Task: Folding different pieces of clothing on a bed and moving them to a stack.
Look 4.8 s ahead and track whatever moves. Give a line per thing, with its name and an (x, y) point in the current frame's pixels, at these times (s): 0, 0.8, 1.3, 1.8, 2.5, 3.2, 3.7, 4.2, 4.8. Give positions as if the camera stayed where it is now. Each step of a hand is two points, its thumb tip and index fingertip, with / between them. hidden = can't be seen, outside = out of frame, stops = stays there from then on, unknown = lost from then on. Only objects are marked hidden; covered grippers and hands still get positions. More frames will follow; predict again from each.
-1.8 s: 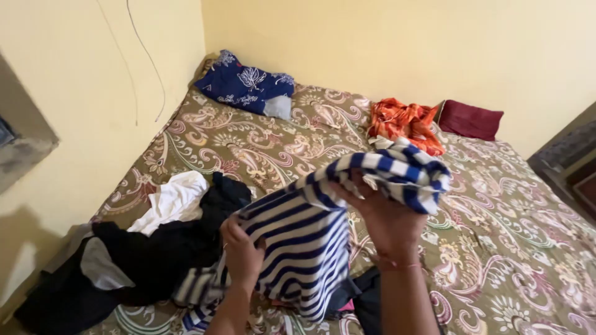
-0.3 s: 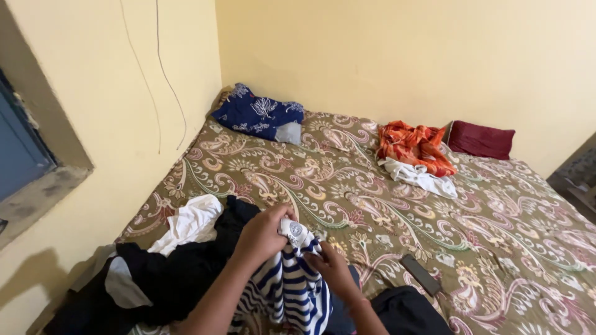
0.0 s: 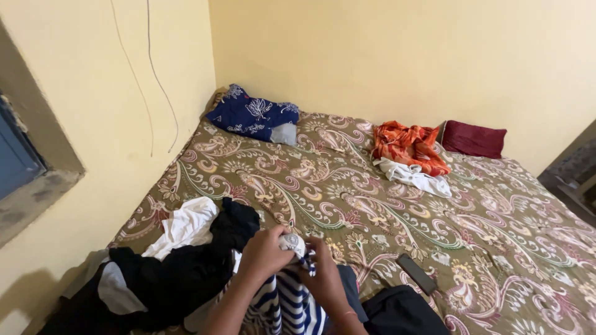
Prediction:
blue and white striped shirt: (284, 293) (266, 261) (280, 300) (278, 291) (271, 253) (253, 244) (236, 224) (256, 241) (256, 222)
left hand: (291, 250)/(288, 235) (238, 184)/(237, 186) (261, 236)/(264, 215) (232, 256)/(236, 246) (212, 195)/(197, 208) (274, 179)/(278, 179) (246, 188)/(258, 169) (243, 218)/(238, 202) (195, 261)/(200, 281)
right hand: (297, 270)/(308, 241) (309, 319)/(310, 300) (312, 278)/(306, 257) (320, 277)/(318, 261) (336, 215)/(340, 223) (288, 172)/(270, 179) (270, 185)/(272, 164) (279, 170)/(284, 155) (289, 159)/(293, 145)

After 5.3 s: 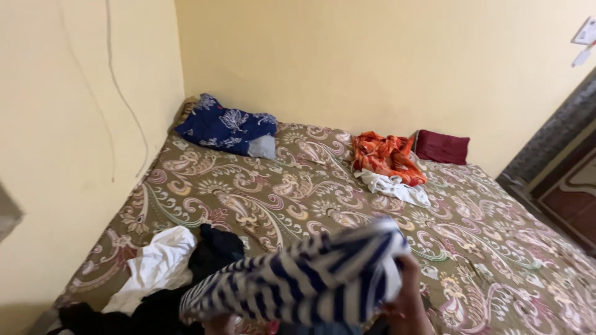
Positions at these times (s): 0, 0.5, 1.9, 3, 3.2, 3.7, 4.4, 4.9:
blue and white striped shirt: (303, 279) (245, 307) (305, 331) (331, 317) (333, 325) outside stops
black trousers with grey striped lining: (140, 318) (140, 318) (140, 318) (140, 318) (140, 318) (140, 318) (140, 318) (98, 307)
left hand: (195, 319)/(230, 313) (155, 300)/(181, 287) unknown
right hand: (384, 258)/(378, 247) (372, 331)/(359, 330) outside/(351, 329) (334, 319)/(339, 300) (335, 315)/(340, 298) (332, 313)/(336, 300) (323, 326)/(326, 308) outside

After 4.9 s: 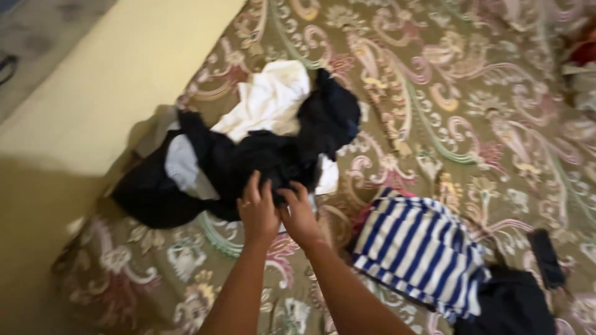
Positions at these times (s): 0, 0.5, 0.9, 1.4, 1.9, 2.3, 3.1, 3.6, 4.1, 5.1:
black trousers with grey striped lining: (223, 175) (235, 169) (236, 170) (360, 250) (386, 249) (376, 300) (367, 320) (358, 290) (345, 243) (401, 118)
left hand: (277, 204)/(269, 182) (222, 223)/(212, 211) (281, 235)/(249, 202) (351, 231)/(344, 200) (373, 213)/(353, 180) (422, 325)/(442, 259) (402, 324)/(435, 318) (317, 261)/(338, 243) (267, 212)/(267, 197) outside
right hand: (282, 209)/(280, 192) (244, 210)/(244, 202) (336, 168)/(328, 159) outside outside (480, 313)/(498, 284) outside/(446, 296) (515, 314)/(541, 320) (499, 263)/(483, 246) outside

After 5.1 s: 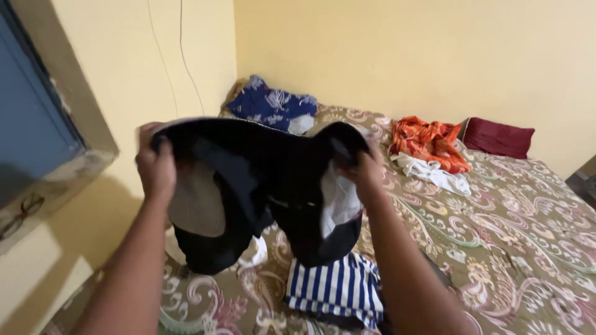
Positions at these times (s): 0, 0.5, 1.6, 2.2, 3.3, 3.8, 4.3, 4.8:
black trousers with grey striped lining: (265, 186) (261, 213) (242, 217) (244, 217) (282, 230) (265, 232) (261, 232) (251, 223)
left hand: (158, 152)/(154, 144) (181, 157)/(182, 150) (172, 146)/(164, 139) (192, 125)/(185, 136) (290, 276)/(257, 238) (189, 236)/(188, 232) (239, 190)/(234, 183) (238, 159)/(232, 147)
right hand: (361, 154)/(359, 141) (349, 147)/(339, 138) (307, 167)/(300, 160) (308, 164)/(311, 160) (314, 140)/(310, 130) (344, 150)/(345, 147) (298, 187)/(296, 194) (258, 175)/(255, 152)

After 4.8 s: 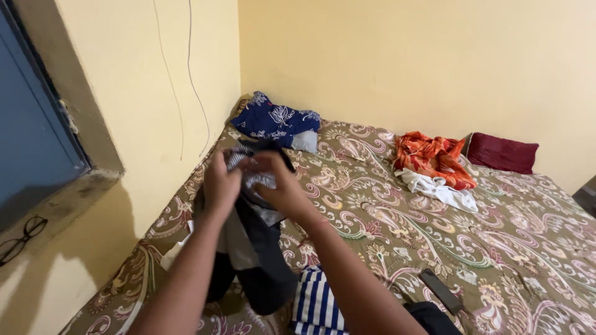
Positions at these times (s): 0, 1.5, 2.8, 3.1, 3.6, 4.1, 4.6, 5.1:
black trousers with grey striped lining: (251, 228) (277, 259) (251, 289) (251, 288) (250, 309) (247, 309) (258, 299) (344, 289)
left hand: (240, 165)/(234, 154) (336, 232)/(327, 214) (223, 270)/(206, 267) (245, 259)/(242, 240) (244, 273)/(241, 257) (241, 275)/(237, 263) outside/(208, 332) (304, 267)/(293, 266)
right hand: (259, 181)/(256, 158) (344, 230)/(338, 231) (265, 265)/(267, 247) (268, 284)/(274, 264) (270, 282)/(292, 277) (263, 289)/(266, 285) (287, 256)/(286, 246) (370, 273)/(374, 269)

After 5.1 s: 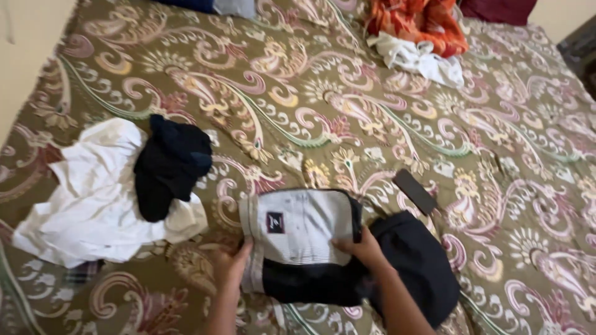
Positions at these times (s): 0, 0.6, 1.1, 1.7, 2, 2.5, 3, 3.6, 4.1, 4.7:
black trousers with grey striped lining: (305, 247) (302, 237) (299, 237) (299, 237) (299, 237) (299, 237) (299, 237) (299, 237) (299, 232) (290, 237)
left hand: (250, 242)/(235, 238) (303, 215)/(302, 193) (302, 215)/(301, 190) (300, 214)/(299, 191) (299, 214)/(298, 191) (298, 216)/(297, 193) (298, 218)/(296, 195) (300, 219)/(299, 197) (301, 222)/(300, 203) (289, 263)/(262, 274)
right hand: (338, 245)/(344, 233) (308, 214)/(309, 194) (308, 212)/(307, 194) (306, 212)/(305, 194) (305, 213)/(304, 194) (305, 213)/(304, 194) (305, 216)/(303, 196) (306, 216)/(304, 198) (311, 217)/(310, 201) (285, 208)/(299, 183)

